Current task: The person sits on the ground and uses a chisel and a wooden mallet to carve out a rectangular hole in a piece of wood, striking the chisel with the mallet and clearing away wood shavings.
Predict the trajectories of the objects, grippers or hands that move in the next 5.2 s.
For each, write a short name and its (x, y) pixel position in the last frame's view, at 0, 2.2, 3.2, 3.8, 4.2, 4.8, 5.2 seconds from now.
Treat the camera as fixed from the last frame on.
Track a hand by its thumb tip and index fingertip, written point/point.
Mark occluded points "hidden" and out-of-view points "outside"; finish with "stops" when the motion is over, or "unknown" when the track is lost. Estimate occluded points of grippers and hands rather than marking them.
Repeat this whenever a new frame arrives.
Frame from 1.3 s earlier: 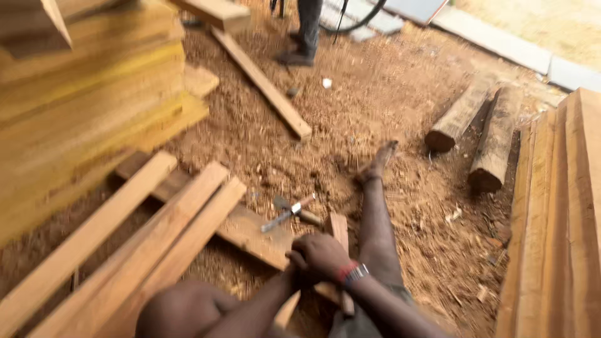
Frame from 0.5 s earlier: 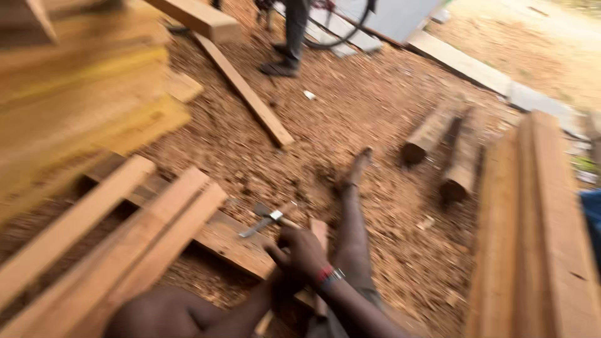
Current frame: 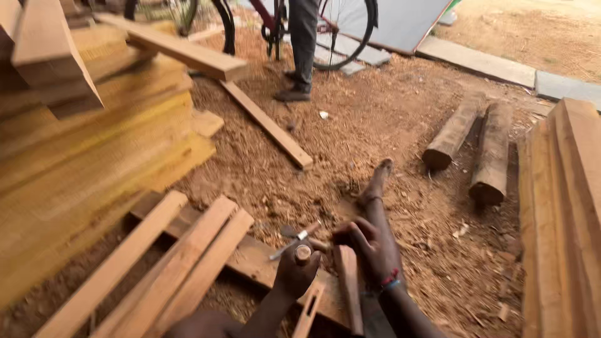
wooden mallet: (347, 277) (347, 277) (350, 254) (345, 261) (347, 266) (351, 284) (353, 280)
wooden-handled chisel with blue mark: (302, 255) (269, 296) (269, 296) (280, 293) (287, 267) (310, 245) (311, 254)
right hand: (339, 234)/(332, 236) (334, 293)/(331, 279) (334, 291)/(348, 263) (339, 295)/(354, 256) (338, 295)/(356, 264) (353, 302)/(350, 309) (353, 302)/(355, 303)

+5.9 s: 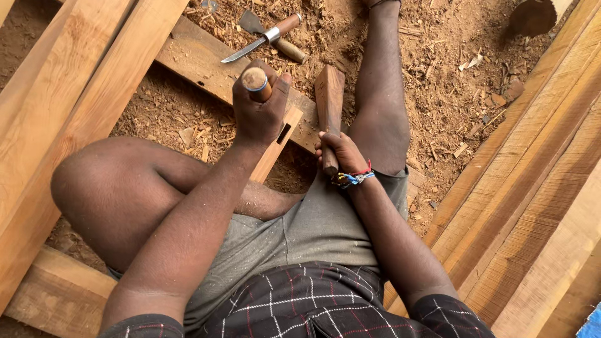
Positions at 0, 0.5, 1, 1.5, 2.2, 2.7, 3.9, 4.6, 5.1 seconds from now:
wooden mallet: (330, 111) (329, 111) (331, 108) (333, 105) (319, 95) (328, 101) (326, 84) (324, 79) (319, 84)
wooden-handled chisel with blue mark: (257, 85) (274, 87) (268, 90) (279, 95) (288, 99) (297, 96) (322, 147) (314, 109) (287, 83)
left hand: (288, 77)/(275, 91) (303, 79)/(288, 91) (298, 86)/(288, 90) (307, 88)/(295, 94) (311, 97)/(304, 94) (317, 98)/(305, 100) (333, 144)/(326, 137) (327, 111)/(313, 104) (305, 80)/(290, 68)
right hand: (322, 133)/(324, 134) (321, 133)/(322, 133) (316, 130)/(317, 135) (313, 120)/(313, 127) (303, 125)/(307, 112) (307, 121)/(309, 118) (307, 120)/(320, 99) (309, 141)/(320, 103) (305, 135)/(317, 101)

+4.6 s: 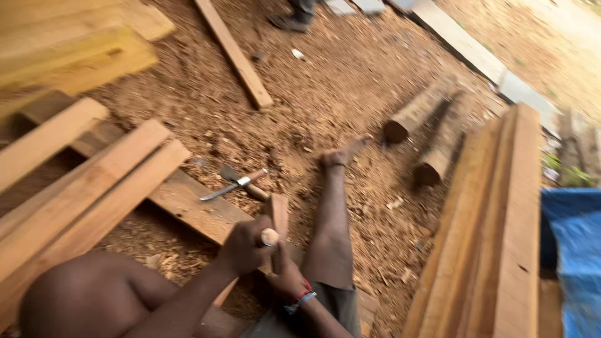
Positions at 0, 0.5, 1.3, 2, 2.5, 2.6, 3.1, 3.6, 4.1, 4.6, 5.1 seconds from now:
wooden-handled chisel with blue mark: (268, 238) (248, 220) (246, 217) (257, 223) hidden hidden hidden hidden hidden hidden hidden
left hand: (277, 240)/(267, 235) (262, 218)/(252, 210) (269, 226)/(257, 225) (276, 229)/(265, 233) (284, 251)/(283, 247) (279, 248)/(284, 239) (285, 252)/(293, 235) (280, 254)/(286, 233) (276, 264)/(282, 233) (277, 253)/(286, 235) (280, 250)/(290, 233)
right hand: (268, 271)/(279, 237) (265, 265)/(277, 236) (281, 266)/(285, 254) (293, 251)/(296, 237) (226, 233)/(244, 217) (232, 240)/(249, 224) (229, 229)/(239, 222) (228, 230)/(236, 229) (223, 241)/(239, 233) (229, 238)/(242, 229) (224, 242)/(240, 231)

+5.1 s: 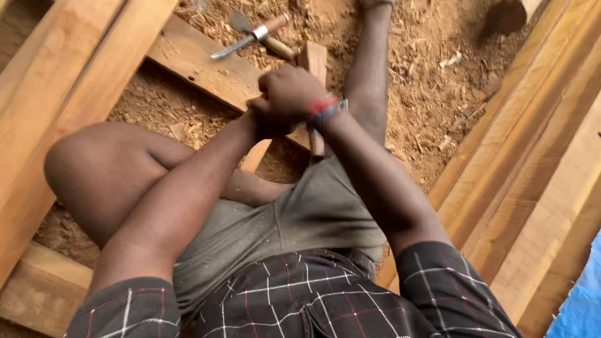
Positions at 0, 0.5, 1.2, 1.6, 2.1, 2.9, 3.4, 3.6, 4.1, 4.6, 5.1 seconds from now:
wooden mallet: (315, 64) (315, 64) (315, 64) (315, 64) (315, 64) (313, 79) (451, 109) (432, 94) (432, 92) (437, 94) (366, 95)
wooden-handled chisel with blue mark: hidden hidden hidden hidden (294, 68) (307, 110) (286, 113) (274, 106) (287, 114) (283, 113) (295, 113)
left hand: (315, 113)/(327, 92) (307, 125)/(318, 92) (309, 110)/(316, 79) (309, 112)/(314, 86) (320, 75)/(310, 69) (335, 94)/(322, 86) (309, 91)/(295, 106) (293, 87)/(280, 101) (306, 90)/(296, 104) (306, 90)/(296, 104) (317, 100)/(307, 103)
right hand: (250, 104)/(267, 90) (254, 106)/(267, 88) (246, 97)/(251, 65) (250, 92)/(252, 63) (339, 64)/(335, 65) (302, 111)/(328, 78) (409, 67)/(472, 25) (387, 87)/(442, 30) (368, 100)/(400, 64) (374, 104)/(398, 82) (368, 109)/(386, 90)

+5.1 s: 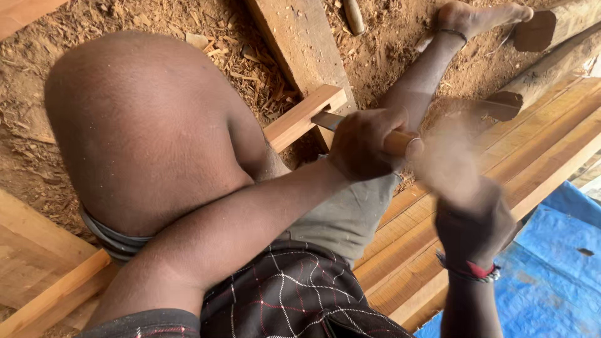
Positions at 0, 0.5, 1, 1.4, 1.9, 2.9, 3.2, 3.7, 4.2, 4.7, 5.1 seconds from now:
wooden mallet: (451, 164) (455, 156) (464, 224) (475, 204) (491, 175) (465, 124) (483, 143) (422, 137) (466, 137) (532, 169) (532, 182)
wooden-handled chisel with blue mark: (376, 137) (375, 140) (390, 143) (387, 143) (381, 145) (373, 133) (380, 133) (328, 118) (377, 148) (384, 152) (384, 155)
left hand: (411, 143)/(397, 137) (411, 142)/(389, 139) (423, 156)/(418, 131) (411, 147)/(402, 143) (413, 146)/(403, 143) (408, 128)/(389, 130) (412, 130)/(396, 138) (411, 121)/(390, 131) (419, 146)/(405, 141) (413, 163)/(408, 156) (435, 163)/(421, 155)
right hand: (459, 191)/(488, 189) (445, 186)/(472, 183) (456, 206)/(467, 205) (456, 195)/(455, 199) (430, 194)/(462, 192) (445, 197)/(460, 194) (461, 194)/(475, 191) (463, 191)/(483, 189) (452, 186)/(484, 185) (463, 199)/(503, 204) (464, 198)/(487, 204)

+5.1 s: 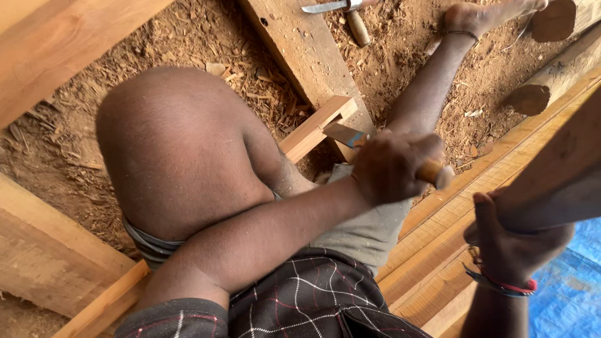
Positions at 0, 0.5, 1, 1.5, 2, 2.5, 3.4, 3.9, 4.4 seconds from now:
wooden mallet: (554, 174) (551, 232) (498, 144) (430, 129) (383, 106) (377, 85) stops
wooden-handled chisel with blue mark: (394, 158) (401, 148) (390, 132) (370, 141) (391, 164) (397, 148) (340, 131) (400, 113) (327, 113)
left hand: (446, 161)/(430, 154) (437, 156)/(434, 140) (429, 134)/(409, 133) (407, 142)/(407, 134) (426, 184)/(428, 168) (433, 154)/(427, 139) (400, 149)/(400, 125) (414, 132)/(412, 115) (328, 132)/(314, 107)
right hand: (482, 195)/(506, 199) (509, 209)/(579, 216) (473, 190)/(512, 190) (438, 184)/(466, 176) (386, 148)/(377, 142) (448, 127)/(425, 113) (352, 129)/(366, 118) (399, 125)/(391, 123) (365, 133)/(376, 121)

